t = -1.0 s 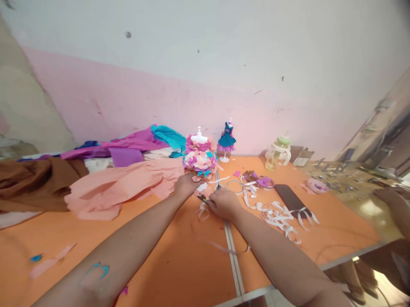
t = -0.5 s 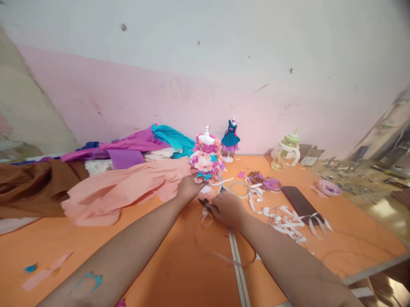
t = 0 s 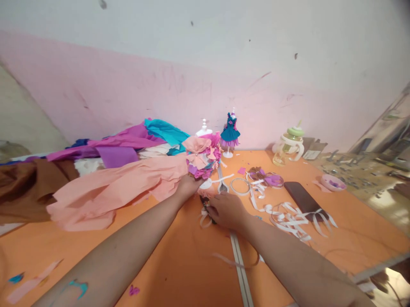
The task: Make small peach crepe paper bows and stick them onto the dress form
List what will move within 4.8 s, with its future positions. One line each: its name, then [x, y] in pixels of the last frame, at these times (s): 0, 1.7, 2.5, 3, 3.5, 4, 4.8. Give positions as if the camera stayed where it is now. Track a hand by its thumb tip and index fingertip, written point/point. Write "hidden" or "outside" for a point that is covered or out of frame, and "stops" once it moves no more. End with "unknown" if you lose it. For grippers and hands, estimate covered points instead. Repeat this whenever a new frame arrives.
yellow and black thread snips: [206, 204] [214, 200] [214, 213] [210, 216] [212, 203] stops
small peach crepe paper piece: hidden [191, 202] [191, 202] [191, 202] [195, 217] [197, 215] [193, 217]
left hand: [206, 178]/[203, 180] [196, 185]/[197, 183] [186, 215]/[192, 202] [185, 214]/[190, 201] [182, 215]/[187, 214] [185, 222]/[194, 214] [190, 221]/[191, 220]
right hand: [210, 209]/[214, 210] [217, 207]/[214, 207] [213, 201]/[210, 191] [210, 207]/[201, 200] [197, 240]/[196, 236] [204, 226]/[211, 225] [199, 223]/[200, 219]

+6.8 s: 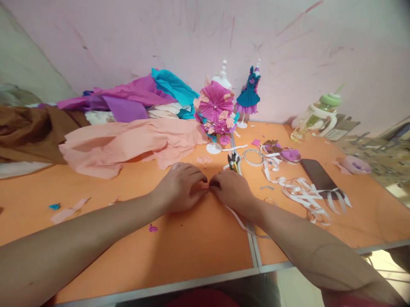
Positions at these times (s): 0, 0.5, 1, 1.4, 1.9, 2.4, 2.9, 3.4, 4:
thin roll of white double-sided tape: [253, 157] [253, 157] [253, 157] [253, 157] [253, 157] [253, 157] [253, 157] [250, 154] [212, 168]
small peach crepe paper piece: [208, 187] [207, 187] [209, 185] [206, 170] [206, 169] [206, 169] [203, 166] [197, 172] hidden
left hand: [205, 188]/[206, 184] [203, 186]/[204, 188] [204, 185]/[206, 189] [200, 169]/[199, 168] [207, 170]/[206, 169] [206, 171]/[206, 170] [200, 167]/[201, 166] [187, 172]/[201, 163] [207, 190]/[211, 189]
right hand: [212, 185]/[212, 186] [212, 185]/[213, 188] [210, 188]/[215, 190] [216, 174]/[216, 175] [208, 172]/[207, 172] [210, 170]/[210, 172] [222, 169]/[220, 165] [250, 155]/[254, 155] [225, 180]/[218, 171]

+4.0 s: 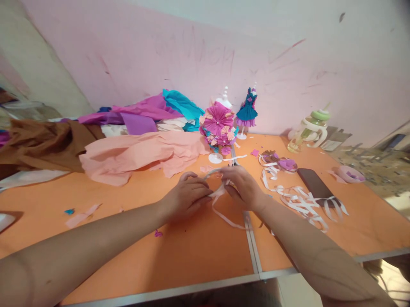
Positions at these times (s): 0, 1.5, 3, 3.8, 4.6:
thin roll of white double-sided tape: [215, 176] [202, 172] [206, 177] [209, 184] [204, 175]
left hand: [209, 196]/[213, 195] [208, 181]/[207, 165] [214, 187]/[211, 171] [210, 187]/[214, 183] [204, 180]/[207, 168]
right hand: [226, 187]/[220, 179] [213, 186]/[211, 183] [219, 189]/[212, 188] [227, 179]/[223, 176] [240, 176]/[242, 174]

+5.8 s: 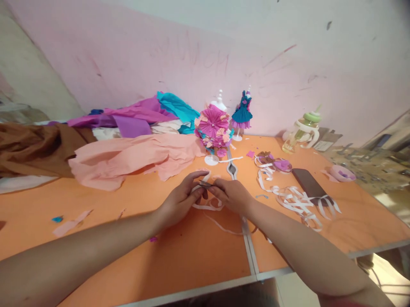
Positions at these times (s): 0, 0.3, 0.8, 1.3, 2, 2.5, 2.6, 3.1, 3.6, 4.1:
yellow and black thread snips: [209, 186] [209, 186] [211, 188] [207, 194] [221, 190] [237, 175] [237, 174] [245, 174] stops
thin roll of white double-sided tape: [202, 180] [203, 180] [199, 179] [194, 175] [204, 178] [241, 167] [243, 167] [241, 163] stops
left hand: [203, 189]/[206, 175] [204, 188]/[207, 175] [205, 186]/[209, 176] [201, 185]/[201, 183] [194, 185]/[195, 181] [197, 179]/[194, 165] [198, 180]/[193, 165] [207, 195]/[203, 174] [201, 192]/[203, 177] [178, 180]/[184, 176]
right hand: [211, 189]/[214, 195] [210, 188]/[215, 196] [210, 191]/[220, 188] [207, 200]/[216, 193] [215, 196]/[214, 191] [247, 184]/[246, 176] [246, 184]/[245, 174] [206, 199]/[203, 190] [214, 188]/[214, 188] [225, 177]/[222, 176]

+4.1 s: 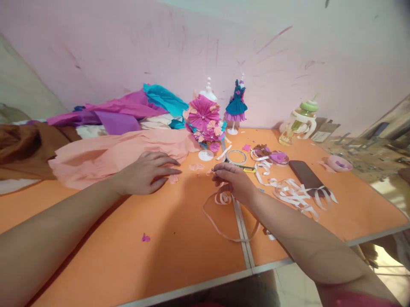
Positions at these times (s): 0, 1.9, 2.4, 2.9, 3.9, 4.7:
small peach crepe paper piece: [174, 178] [197, 191] [198, 194] [199, 191] [196, 182] [199, 184]
left hand: [169, 177]/[176, 172] [196, 192]/[195, 191] [197, 197]/[196, 197] [195, 195]/[199, 198] [196, 179]/[193, 181] [196, 185]/[198, 187]
right hand: [216, 172]/[214, 171] [204, 191]/[199, 167] [204, 192]/[198, 168] [206, 192]/[199, 170] [200, 191]/[203, 185] [198, 187]/[201, 182]

